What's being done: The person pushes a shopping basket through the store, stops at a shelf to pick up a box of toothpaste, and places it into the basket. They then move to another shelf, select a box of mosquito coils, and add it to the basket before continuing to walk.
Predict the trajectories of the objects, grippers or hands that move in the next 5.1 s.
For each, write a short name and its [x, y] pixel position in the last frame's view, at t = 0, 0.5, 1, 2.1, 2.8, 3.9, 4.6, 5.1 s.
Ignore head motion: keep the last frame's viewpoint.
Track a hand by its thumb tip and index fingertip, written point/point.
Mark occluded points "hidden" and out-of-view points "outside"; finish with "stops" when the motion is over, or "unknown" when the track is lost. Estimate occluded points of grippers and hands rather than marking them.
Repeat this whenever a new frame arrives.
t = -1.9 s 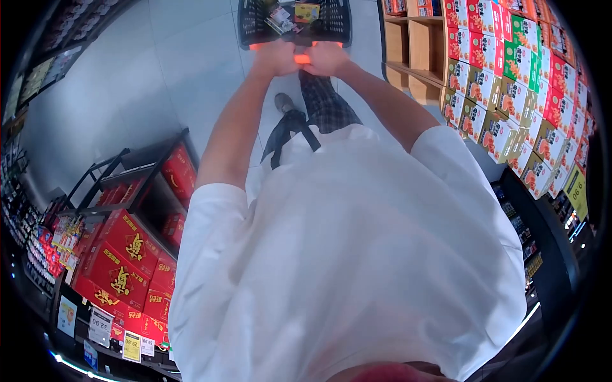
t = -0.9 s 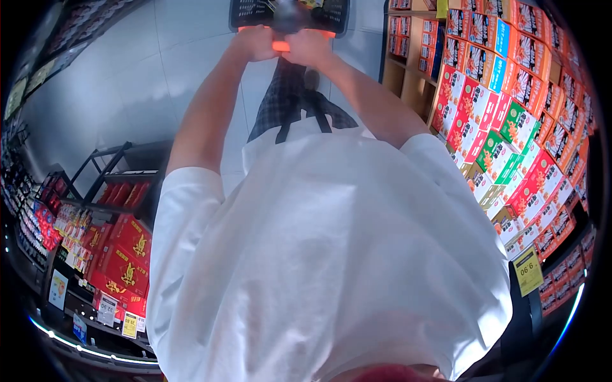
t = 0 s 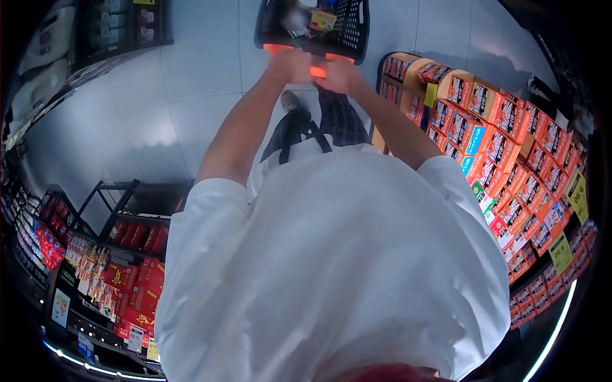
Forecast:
black shopping basket with orange handle: [313, 24] outside outside hidden hidden hidden hidden hidden
left hand: [309, 76]/[303, 68] outside outside unknown
right hand: [316, 82]/[323, 75] outside outside unknown

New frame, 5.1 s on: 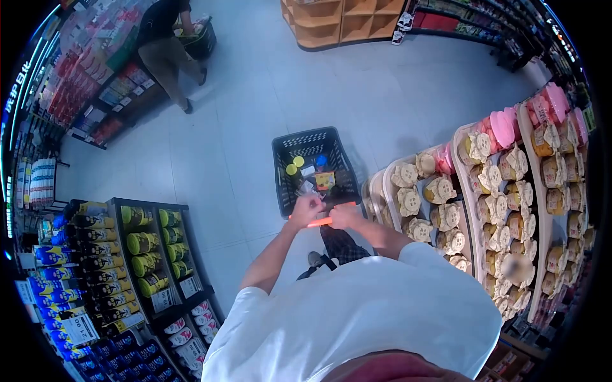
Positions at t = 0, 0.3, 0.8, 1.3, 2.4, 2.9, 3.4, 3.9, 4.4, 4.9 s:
black shopping basket with orange handle: [313, 174] [323, 114] [302, 60] [283, 34] [273, 28] [262, 17] [258, 6] outside outside outside
right hand: [334, 223]/[336, 219] [323, 188]/[326, 185] [312, 144]/[315, 143] [303, 101]/[307, 101] [283, 44]/[286, 44] [274, 29]/[278, 30] [266, 16]/[269, 17] [260, 5]/[261, 7] outside outside

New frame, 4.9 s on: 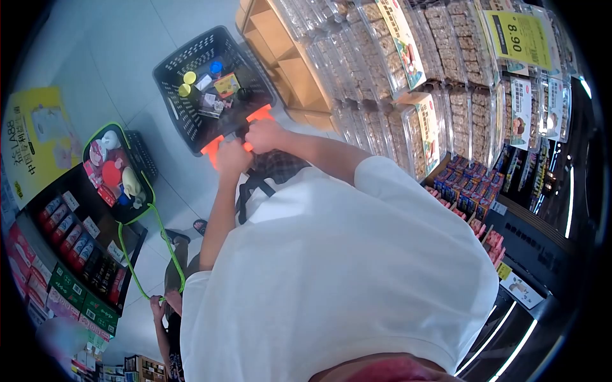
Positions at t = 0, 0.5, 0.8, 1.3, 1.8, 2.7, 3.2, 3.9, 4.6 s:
black shopping basket with orange handle: [213, 91] [173, 28] [153, 3] outside outside hidden hidden hidden hidden
left hand: [245, 149]/[239, 147] [195, 77]/[191, 78] [173, 37]/[171, 40] outside/[150, 1] outside unknown
right hand: [257, 147]/[259, 142] [208, 73]/[210, 72] [185, 35]/[189, 36] outside outside unknown

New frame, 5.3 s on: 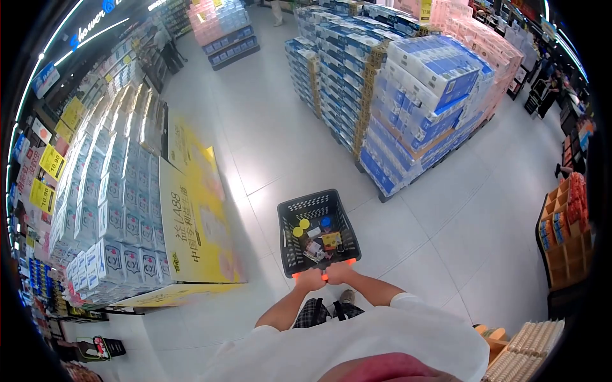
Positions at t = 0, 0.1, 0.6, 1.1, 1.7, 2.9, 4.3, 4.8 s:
black shopping basket with orange handle: [318, 235] [314, 224] [295, 179] [284, 148] [276, 117] [255, 83] [230, 75] [223, 69]
left hand: [325, 279]/[319, 277] [323, 268]/[317, 266] [307, 216]/[303, 216] [294, 178]/[291, 179] [282, 139]/[280, 141] [262, 95]/[261, 98] [243, 71]/[244, 73] [235, 65]/[234, 67]
right hand: [331, 280]/[333, 277] [329, 267]/[331, 265] [312, 216]/[315, 215] [300, 178]/[303, 178] [287, 140]/[288, 141] [265, 94]/[268, 95] [248, 73]/[249, 74] [240, 68]/[242, 69]

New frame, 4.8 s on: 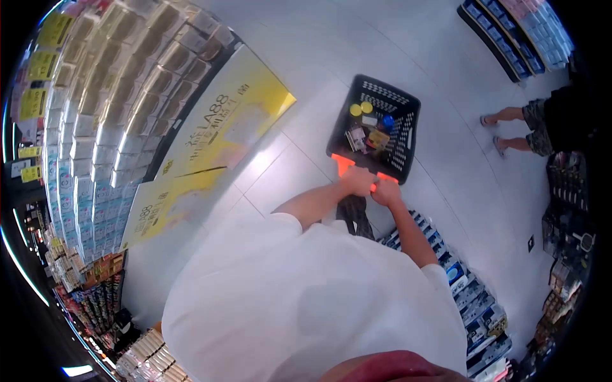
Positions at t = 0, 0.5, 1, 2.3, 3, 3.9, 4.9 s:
black shopping basket with orange handle: [374, 131] [392, 95] [386, 52] outside outside outside outside
left hand: [367, 190]/[364, 185] [389, 136]/[383, 132] [395, 90]/[391, 89] [393, 5]/[388, 6] outside outside outside
right hand: [373, 191]/[377, 189] [396, 138]/[397, 138] [402, 96]/[403, 98] [397, 6]/[398, 9] outside outside outside

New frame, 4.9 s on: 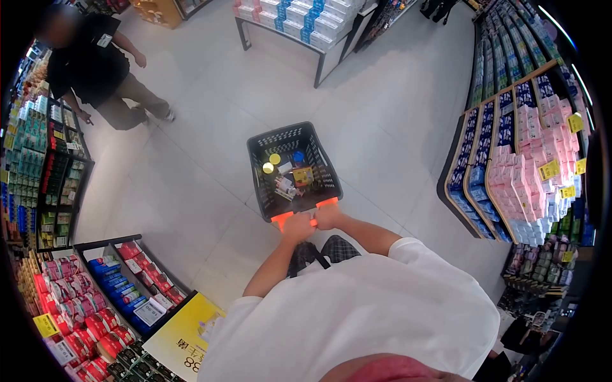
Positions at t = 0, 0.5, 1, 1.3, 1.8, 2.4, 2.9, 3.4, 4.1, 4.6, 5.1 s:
black shopping basket with orange handle: [293, 173] [282, 143] [270, 119] [264, 105] [250, 83] [234, 65] [219, 57] [199, 59] [189, 61] stops
left hand: [315, 225]/[308, 222] [293, 173]/[290, 170] [276, 120]/[271, 119] [267, 93]/[263, 95] [252, 65]/[250, 68] [238, 45]/[236, 48] [221, 36]/[219, 37] [183, 43]/[184, 44] [164, 45]/[167, 44] [196, 30]/[196, 32] [191, 33]/[192, 36]
right hand: [320, 225]/[322, 221] [303, 171]/[304, 171] [283, 118]/[285, 119] [275, 95]/[277, 96] [260, 65]/[262, 66] [244, 42]/[246, 44] [225, 30]/[226, 32] [191, 38]/[191, 40] [197, 39]/[199, 41] [199, 39]/[201, 42] [195, 46]/[198, 46]

